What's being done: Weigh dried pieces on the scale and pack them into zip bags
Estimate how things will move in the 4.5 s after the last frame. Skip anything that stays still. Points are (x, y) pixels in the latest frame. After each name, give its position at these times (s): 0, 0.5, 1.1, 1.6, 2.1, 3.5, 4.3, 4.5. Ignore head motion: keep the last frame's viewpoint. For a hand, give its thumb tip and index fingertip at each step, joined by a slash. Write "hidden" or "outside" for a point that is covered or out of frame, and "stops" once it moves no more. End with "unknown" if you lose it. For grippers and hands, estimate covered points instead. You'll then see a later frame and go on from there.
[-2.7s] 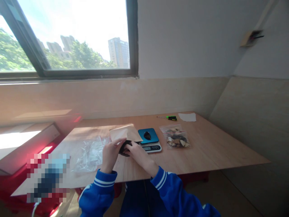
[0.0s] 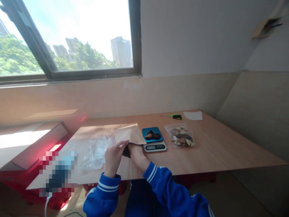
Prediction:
brown kraft paper pouch: (129, 136) (127, 136) (127, 135) (128, 136) (128, 136) (125, 133) stops
left hand: (126, 143)/(127, 141) (120, 136)/(120, 135) (120, 136)/(120, 134) (121, 146)/(123, 142) (123, 146)/(124, 143) (118, 149)/(121, 145) (104, 154)/(104, 156) (99, 149)/(97, 149)
right hand: (126, 143)/(119, 143) (158, 125)/(155, 122) (136, 145)/(128, 145) (121, 146)/(115, 143) (128, 145)/(120, 143) (145, 131)/(147, 130) (147, 158)/(143, 160) (139, 170)/(134, 172)

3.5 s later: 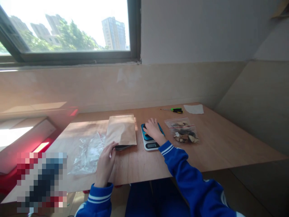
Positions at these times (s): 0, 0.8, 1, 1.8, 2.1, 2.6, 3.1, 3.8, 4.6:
clear zip bag with red seal: hidden (90, 149) (87, 150) (146, 147) (147, 149) (142, 148) (143, 149) (143, 149) (145, 146)
orange-brown dried slice: (150, 133) (150, 133) (150, 133) (150, 133) (150, 133) (150, 133) (150, 133) (153, 132) (158, 131)
tan dried slice: (155, 127) (155, 127) (155, 127) (155, 127) (155, 127) (155, 127) (154, 127) (153, 128) (156, 119)
left hand: (114, 150)/(117, 144) (98, 155)/(98, 157) (91, 151)/(90, 151) (148, 162)/(145, 148) (147, 163)/(148, 155) (136, 152)/(133, 151) (136, 150)/(136, 152) (135, 145)/(135, 146) (139, 143)/(139, 143)
right hand: (145, 128)/(146, 127) (149, 161)/(144, 163) (141, 177)/(134, 179) (154, 156)/(145, 154) (151, 156)/(152, 160) (159, 142)/(156, 138) (152, 136)/(148, 131) (155, 130)/(151, 126) (160, 124)/(158, 118)

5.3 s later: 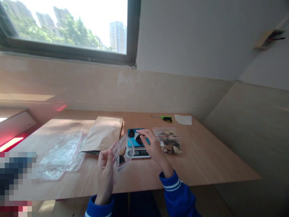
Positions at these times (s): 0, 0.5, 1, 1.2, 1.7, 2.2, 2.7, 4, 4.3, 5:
clear zip bag with red seal: (121, 155) (119, 156) (120, 157) (119, 157) (118, 158) (120, 158) (126, 174) (131, 176) (134, 175) (132, 177)
large dark dried slice: (140, 140) (142, 137) (129, 141) hidden hidden hidden hidden hidden hidden hidden
left hand: (112, 151)/(112, 153) (109, 152)/(110, 155) (111, 150)/(113, 152) (109, 149)/(110, 152) (106, 150)/(107, 152) (110, 150)/(111, 150) (119, 154)/(125, 152) (112, 163)/(113, 165) (115, 164)/(117, 165) (112, 169)/(113, 167)
right hand: (141, 138)/(135, 131) (138, 139)/(138, 132) (123, 147)/(124, 131) (126, 139)/(122, 131) (131, 135)/(129, 134) (129, 144)/(123, 134) (137, 153)/(133, 151) (155, 158)/(146, 162) (159, 158)/(151, 163) (158, 160)/(151, 157)

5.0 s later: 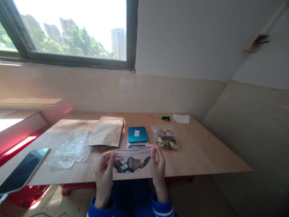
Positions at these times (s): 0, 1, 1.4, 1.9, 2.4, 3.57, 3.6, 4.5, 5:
clear zip bag with red seal: (132, 163) (133, 166) (131, 165) (128, 166) (129, 167) (127, 165) (126, 165) (124, 167) (166, 151)
left hand: (115, 155)/(116, 155) (127, 158)/(126, 156) (129, 161)/(128, 159) (127, 162)/(127, 159) (121, 160)/(122, 160) (122, 159)/(123, 158) (122, 159)/(122, 158) (104, 156)/(110, 160) (114, 156)/(120, 155)
right hand: (153, 149)/(148, 148) (131, 157)/(131, 156) (137, 155)/(135, 161) (133, 157)/(130, 160) (131, 158)/(131, 161) (132, 158)/(128, 157) (131, 158)/(128, 156) (138, 156)/(134, 160) (180, 140)/(177, 140)

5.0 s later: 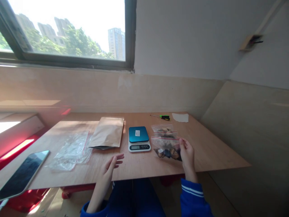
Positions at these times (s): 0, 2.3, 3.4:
brown kraft paper pouch: (107, 133) (113, 136) (113, 137)
left hand: (117, 156)/(122, 156) (111, 142)/(115, 138) (108, 140)/(111, 138)

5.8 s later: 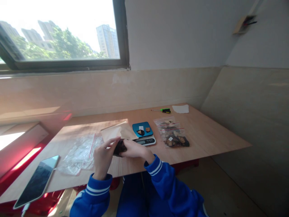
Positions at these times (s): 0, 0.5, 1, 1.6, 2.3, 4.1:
dark brown dried piece: hidden hidden hidden (127, 146) (143, 121) (141, 125)
right hand: (120, 154)/(118, 151) (121, 154)/(118, 145) (120, 143)/(122, 139) (123, 150)/(122, 146) (145, 123)/(142, 122) (120, 149)/(112, 150)

